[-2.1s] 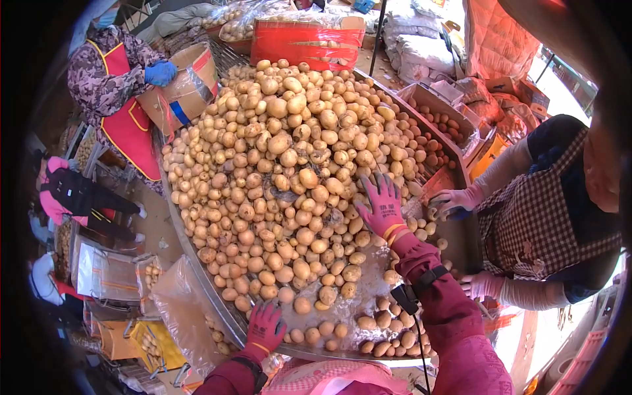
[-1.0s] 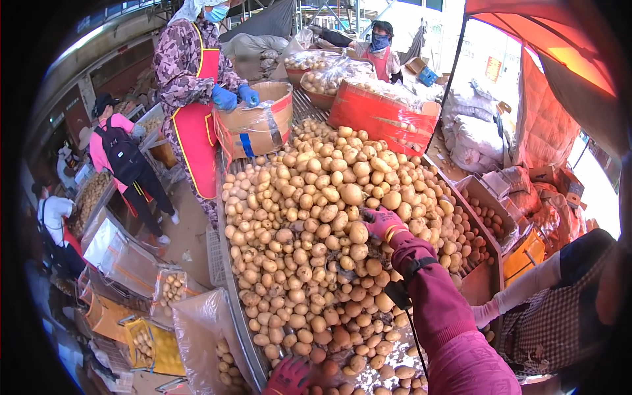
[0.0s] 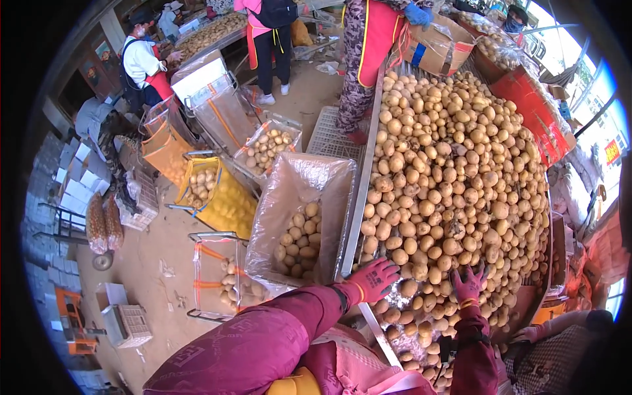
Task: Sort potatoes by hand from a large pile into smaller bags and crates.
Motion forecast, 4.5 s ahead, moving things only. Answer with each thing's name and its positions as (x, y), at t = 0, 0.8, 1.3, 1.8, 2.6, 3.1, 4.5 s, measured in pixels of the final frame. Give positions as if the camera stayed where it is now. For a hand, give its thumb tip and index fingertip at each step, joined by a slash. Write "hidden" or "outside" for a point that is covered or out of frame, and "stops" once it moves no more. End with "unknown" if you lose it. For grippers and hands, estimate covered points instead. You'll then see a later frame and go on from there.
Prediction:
dark clump of plant debris: hidden (437, 310) (437, 300) (455, 293) (466, 337) (456, 328) (381, 280)
left hand: (389, 292)/(396, 275) (376, 286)/(387, 267) (375, 286)/(385, 268) (376, 286)/(385, 272) (374, 284)/(383, 271) (372, 283)/(380, 270) (393, 258)/(401, 270)
right hand: (455, 275)/(466, 263) (409, 369)/(421, 359) (420, 318)/(438, 294) (464, 302)/(475, 286) (478, 334)/(477, 322) (459, 327)/(457, 319) (469, 236)/(477, 231)

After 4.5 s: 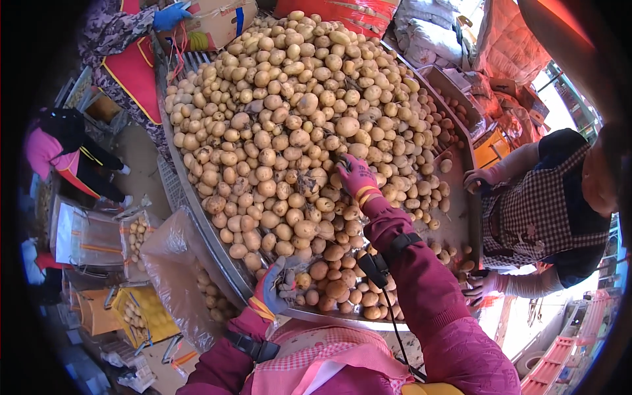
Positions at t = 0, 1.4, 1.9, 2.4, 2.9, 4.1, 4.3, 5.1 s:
handful of blemished potatoes: hidden (294, 258) (280, 279) (283, 280) (327, 294) (298, 297) (294, 291) (294, 292)
left hand: (277, 258)/(295, 259) (272, 236)/(292, 228) (271, 261)/(286, 255) (273, 261)/(289, 252) (323, 276)/(333, 269) (283, 273)/(304, 277) (272, 270)/(288, 279) (273, 270)/(291, 281)
right hand: (336, 169)/(342, 156) (288, 236)/(284, 207) (264, 112)/(261, 101) (337, 198)/(335, 177) (332, 280)/(336, 247) (311, 264)/(313, 241) (303, 224)/(304, 197) (339, 125)/(342, 116)

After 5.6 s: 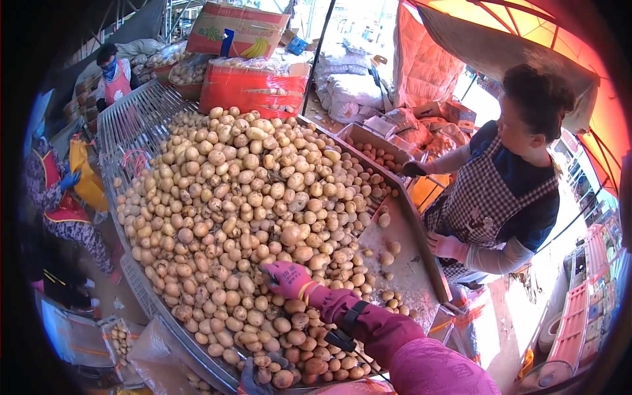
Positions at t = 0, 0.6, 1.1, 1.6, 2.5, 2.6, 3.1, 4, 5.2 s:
handful of blemished potatoes: (275, 373) (268, 358) (159, 385) hidden hidden hidden hidden hidden hidden
large oval potato: hidden hidden hidden hidden hidden hidden hidden (374, 328) (249, 394)
left hand: (255, 364)/(259, 360) (253, 345)/(269, 364) outside/(144, 378) (105, 378)/(111, 361) (312, 372)/(317, 352) (315, 353)/(321, 331) (288, 280)/(277, 256) (288, 363)/(288, 348) (231, 388)/(252, 380)
right hand: (269, 284)/(262, 266) (277, 356)/(263, 332) (252, 359)/(232, 337) (318, 358)/(308, 337) (331, 377)/(324, 358) (337, 358)/(338, 335) (379, 388)/(384, 370) (404, 306)/(371, 308) (318, 359)/(306, 349)

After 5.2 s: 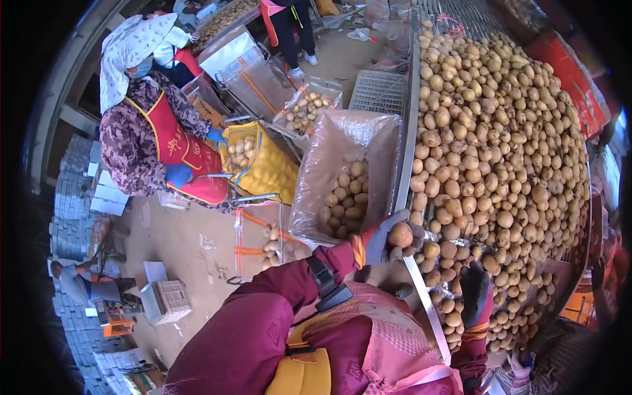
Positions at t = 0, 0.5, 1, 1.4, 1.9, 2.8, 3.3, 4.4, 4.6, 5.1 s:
left hand: (401, 215)/(419, 231) (265, 163)/(277, 159) (394, 205)/(403, 191) (432, 302)/(456, 290) (464, 218)/(472, 187) (425, 253)/(440, 234) (416, 234)/(429, 213) (431, 245)/(444, 228) (459, 289)/(473, 279) (431, 229)/(433, 223)
right hand: (472, 280)/(473, 264) (469, 283)/(454, 274) (445, 320)/(449, 312) (472, 306)/(489, 298) (430, 358)/(451, 353) (482, 305)/(507, 297) (474, 263)/(484, 254) (445, 277)/(448, 271) (444, 291)/(456, 281) (476, 302)/(492, 288)

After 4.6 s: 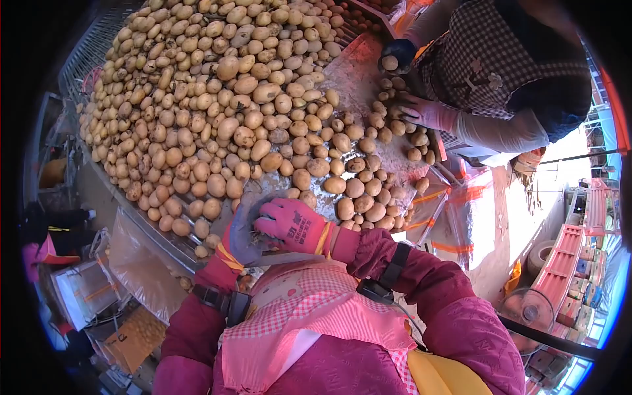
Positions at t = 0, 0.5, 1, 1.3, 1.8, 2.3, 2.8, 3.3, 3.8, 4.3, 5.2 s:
small potato with dry stems: (262, 237) hidden hidden hidden (239, 213) (241, 233) (195, 271) (136, 316) hidden hidden hidden
round blemished potato: hidden hidden hidden hidden (256, 200) (265, 197) (193, 251) (129, 303) hidden hidden hidden
left hand: (267, 229)/(268, 203) (211, 222)/(211, 214) (213, 235)/(204, 223) (215, 237)/(205, 224) (251, 211)/(255, 192) (237, 213)/(255, 203) (176, 258)/(190, 237) (122, 317)/(125, 296) (134, 249)/(129, 236) (261, 242)/(263, 213) (206, 235)/(193, 223)
right hand: (270, 240)/(264, 223) (321, 185)/(316, 158) (312, 115)/(299, 99) (319, 116)/(306, 97) (260, 212)/(249, 174) (274, 214)/(264, 177) (224, 223)/(209, 207) (250, 263)/(239, 245) (308, 260)/(305, 238) (293, 210)/(281, 182) (219, 89)/(222, 83)

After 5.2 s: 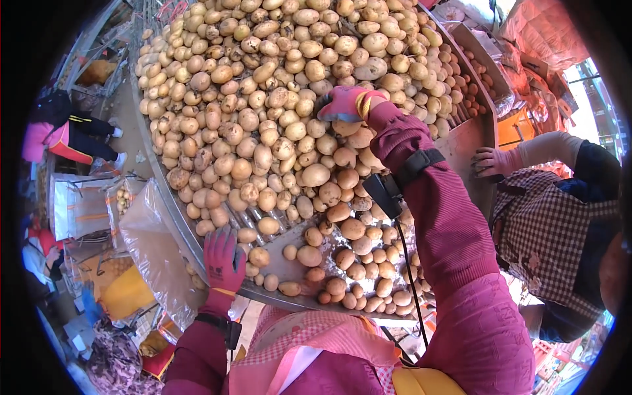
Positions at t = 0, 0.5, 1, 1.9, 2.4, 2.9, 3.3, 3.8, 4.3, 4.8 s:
large round potato with a green patch: hidden (356, 226) (356, 226) (313, 226) (270, 247) (262, 269) (215, 280) (129, 273) hidden hidden
brown potato: hidden hidden hidden hidden (347, 167) (292, 247) hidden hidden hidden hidden
left hand: (242, 253)/(233, 235) (242, 247)/(234, 229) (243, 243)/(235, 224) (275, 257)/(265, 229) (278, 285)/(260, 235) (253, 305)/(263, 265) (189, 306)/(202, 281) (116, 291)/(119, 276) (149, 246)/(156, 232) (278, 242)/(281, 227)
right hand: (319, 115)/(322, 104) (344, 202)/(345, 181) (423, 239)/(421, 226) (305, 265)/(319, 228) (348, 182)/(346, 158) (299, 257)/(286, 236) (282, 297)/(278, 271) (287, 305)/(284, 288) (300, 316)/(303, 292) (370, 292)/(387, 272)

